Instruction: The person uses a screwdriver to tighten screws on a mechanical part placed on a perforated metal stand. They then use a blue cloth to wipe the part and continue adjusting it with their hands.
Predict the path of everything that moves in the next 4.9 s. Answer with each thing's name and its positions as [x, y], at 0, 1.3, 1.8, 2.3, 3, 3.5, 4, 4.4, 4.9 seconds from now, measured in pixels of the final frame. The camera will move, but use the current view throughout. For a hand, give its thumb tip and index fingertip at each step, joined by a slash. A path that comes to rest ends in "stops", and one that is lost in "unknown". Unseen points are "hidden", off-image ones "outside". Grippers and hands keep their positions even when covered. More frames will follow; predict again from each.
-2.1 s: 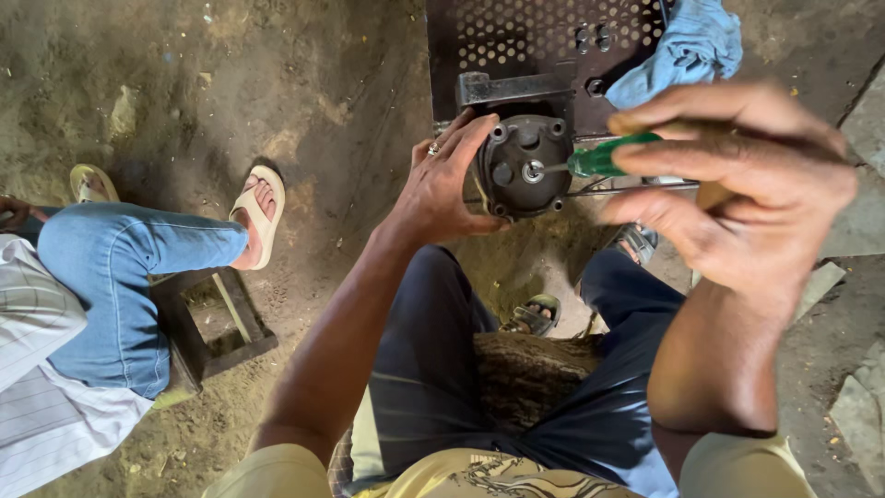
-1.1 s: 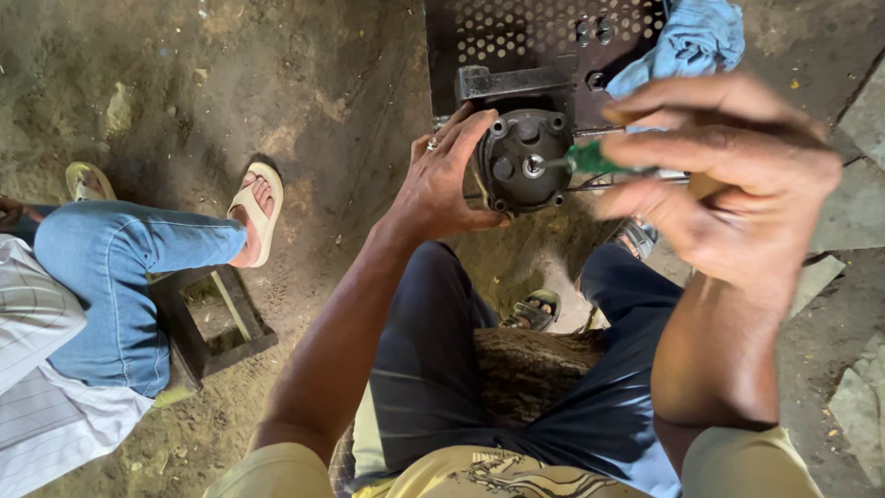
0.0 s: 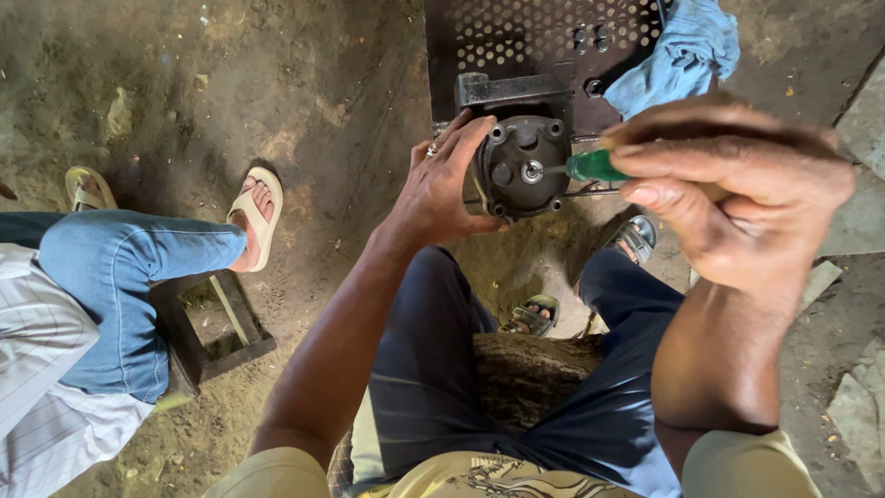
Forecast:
right hand: [629, 181]/[637, 159] [611, 208]/[629, 161] [621, 189]/[633, 152] [611, 185]/[630, 139] [622, 170]/[630, 135] [625, 179]/[638, 146] [611, 203]/[632, 151] [617, 169]/[635, 136] [613, 171]/[636, 117]

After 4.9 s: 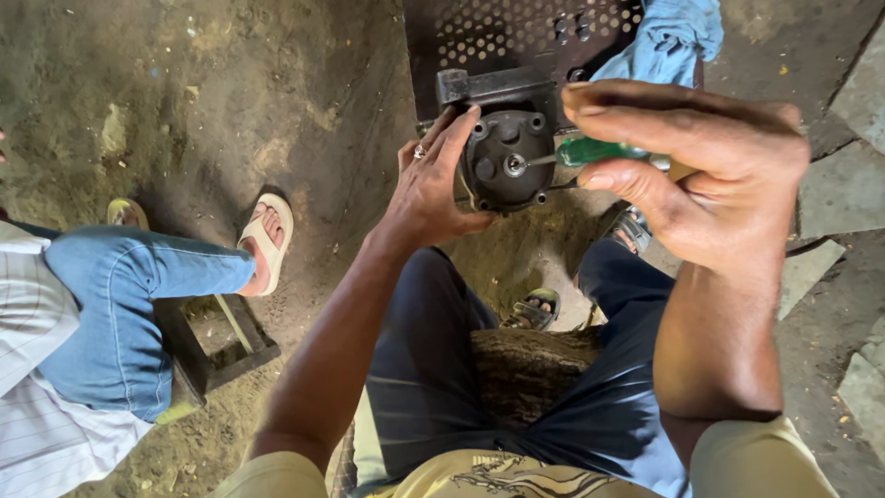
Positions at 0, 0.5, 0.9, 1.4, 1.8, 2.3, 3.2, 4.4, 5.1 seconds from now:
green-handled screwdriver: [584, 152] [820, 29] [691, 29] [661, 46] [620, 75] [615, 74] [613, 62] [620, 59] [626, 57]
small dark bolt: [560, 24] [560, 24] [560, 24] [560, 24] [546, 38] [529, 51] [430, 144] [462, 143] [468, 135]
left hand: [491, 221]/[472, 109] [491, 221]/[471, 110] [498, 226]/[473, 117] [489, 207]/[464, 118] [551, 37]/[567, 32] [519, 61]/[531, 54] [433, 151]/[424, 134] [469, 150]/[461, 136] [473, 148]/[463, 127]
right hand: [587, 161]/[606, 107] outside [764, 10]/[763, 34] [681, 40]/[683, 41] [617, 105]/[632, 74] [631, 86]/[647, 70] [627, 64]/[637, 52] [616, 68]/[624, 56] [616, 70]/[624, 59]

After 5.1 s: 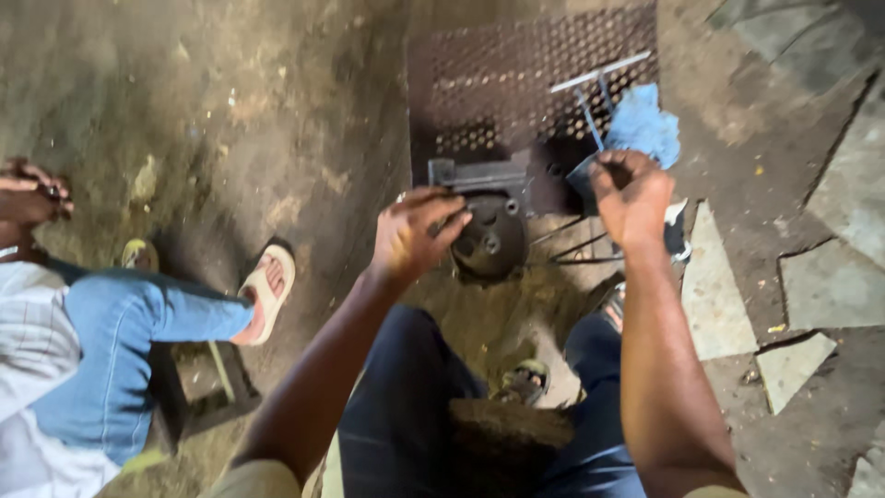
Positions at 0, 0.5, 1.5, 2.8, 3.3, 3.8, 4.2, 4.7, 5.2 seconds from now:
green-handled screwdriver: [603, 152] [596, 153] [593, 149] [599, 157] [599, 154] [604, 182] stops
small dark bolt: [542, 140] [542, 140] [542, 140] [542, 140] [542, 140] [542, 140] [536, 143] [525, 224] [514, 276]
right hand: [593, 163]/[601, 154] [585, 166]/[591, 158] [576, 172]/[579, 164] [601, 167]/[604, 158] [581, 171]/[582, 162] [554, 146]/[553, 126] [530, 129]/[533, 116] [544, 206]/[538, 198] [525, 273]/[526, 262]

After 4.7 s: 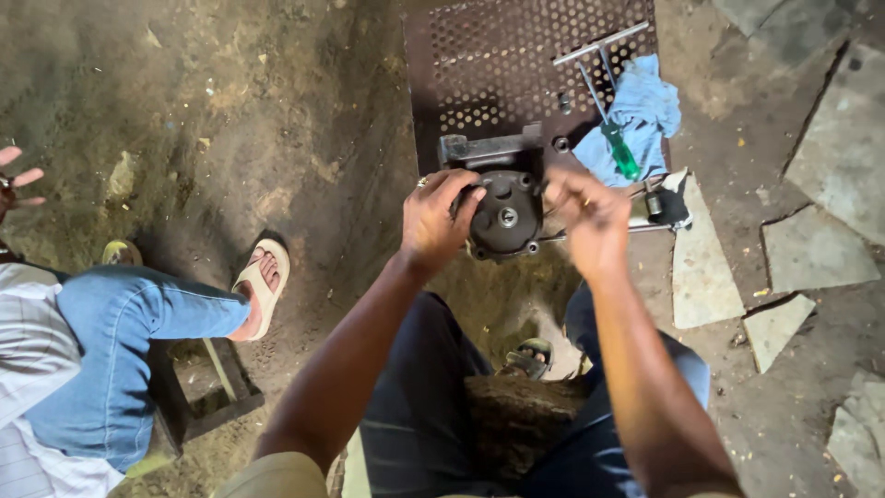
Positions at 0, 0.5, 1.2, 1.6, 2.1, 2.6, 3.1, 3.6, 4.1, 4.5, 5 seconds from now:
small dark bolt: [546, 191] [534, 244] [529, 244] [531, 242] [533, 239] [532, 241] stops
right hand: [559, 175]/[552, 168] [541, 245]/[541, 233] [533, 248]/[542, 237] [538, 253]/[539, 235] [537, 247]/[540, 232] [534, 243]/[543, 232] [533, 246]/[548, 233] stops

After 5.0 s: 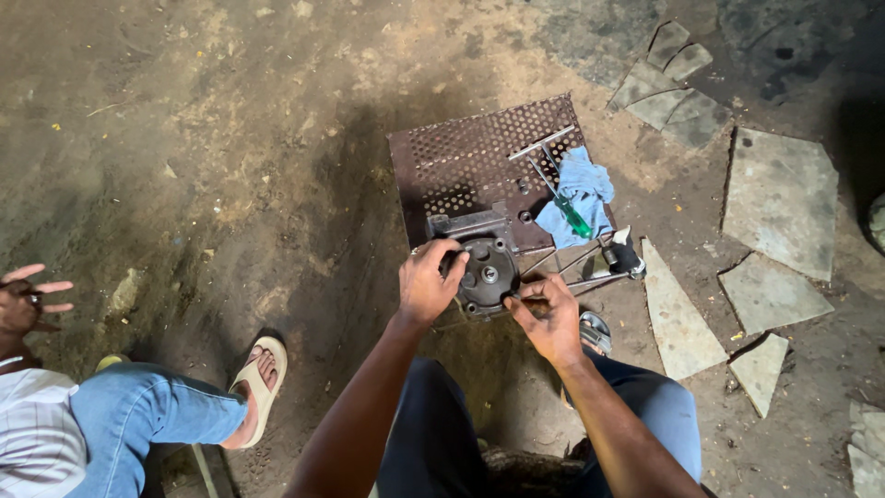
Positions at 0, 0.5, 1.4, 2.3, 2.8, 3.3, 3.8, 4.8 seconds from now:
small dark bolt: [520, 181] [520, 181] [524, 186] [500, 249] [496, 254] [503, 251] [498, 257] [497, 255]
small dark bolt: [524, 188] [524, 188] [522, 195] [502, 262] [481, 264] [462, 264] [464, 269] [461, 281]
left hand: [464, 255]/[456, 245] [463, 254]/[457, 240] [466, 264]/[460, 254] [487, 278]/[477, 260] [482, 276]/[475, 263] [465, 270]/[457, 260] [468, 275]/[458, 267] [458, 286]/[457, 273]
right hand: [510, 302]/[523, 296] [514, 302]/[518, 292] [514, 190]/[520, 183] [511, 251]/[509, 243] [506, 259]/[504, 250] [503, 253]/[503, 241] [501, 261]/[496, 246] [497, 260]/[504, 248]

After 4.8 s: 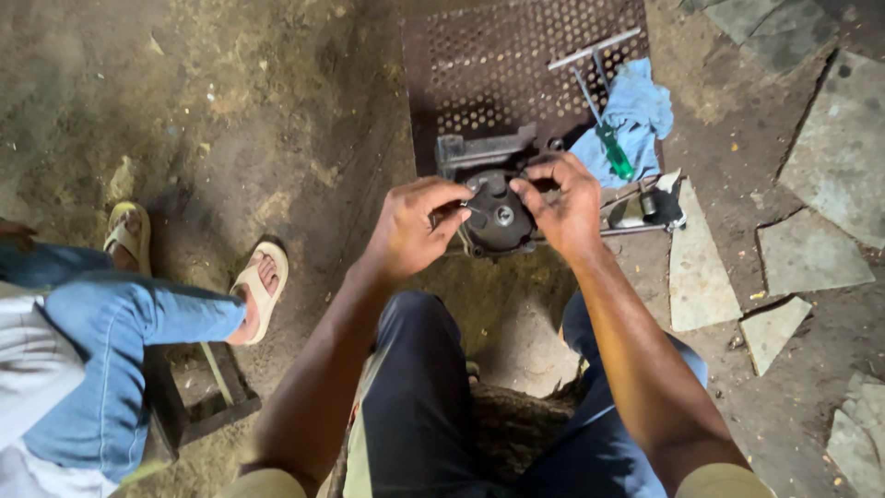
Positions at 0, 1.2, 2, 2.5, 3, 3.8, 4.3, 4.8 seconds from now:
small dark bolt: [470, 208] [474, 249] [472, 251] [472, 251] [471, 252] [468, 250] stops
left hand: [466, 210]/[466, 195] [467, 261]/[474, 255] [474, 268]/[466, 253] [478, 271]/[470, 252] [472, 266]/[473, 255] [473, 271]/[464, 250] stops

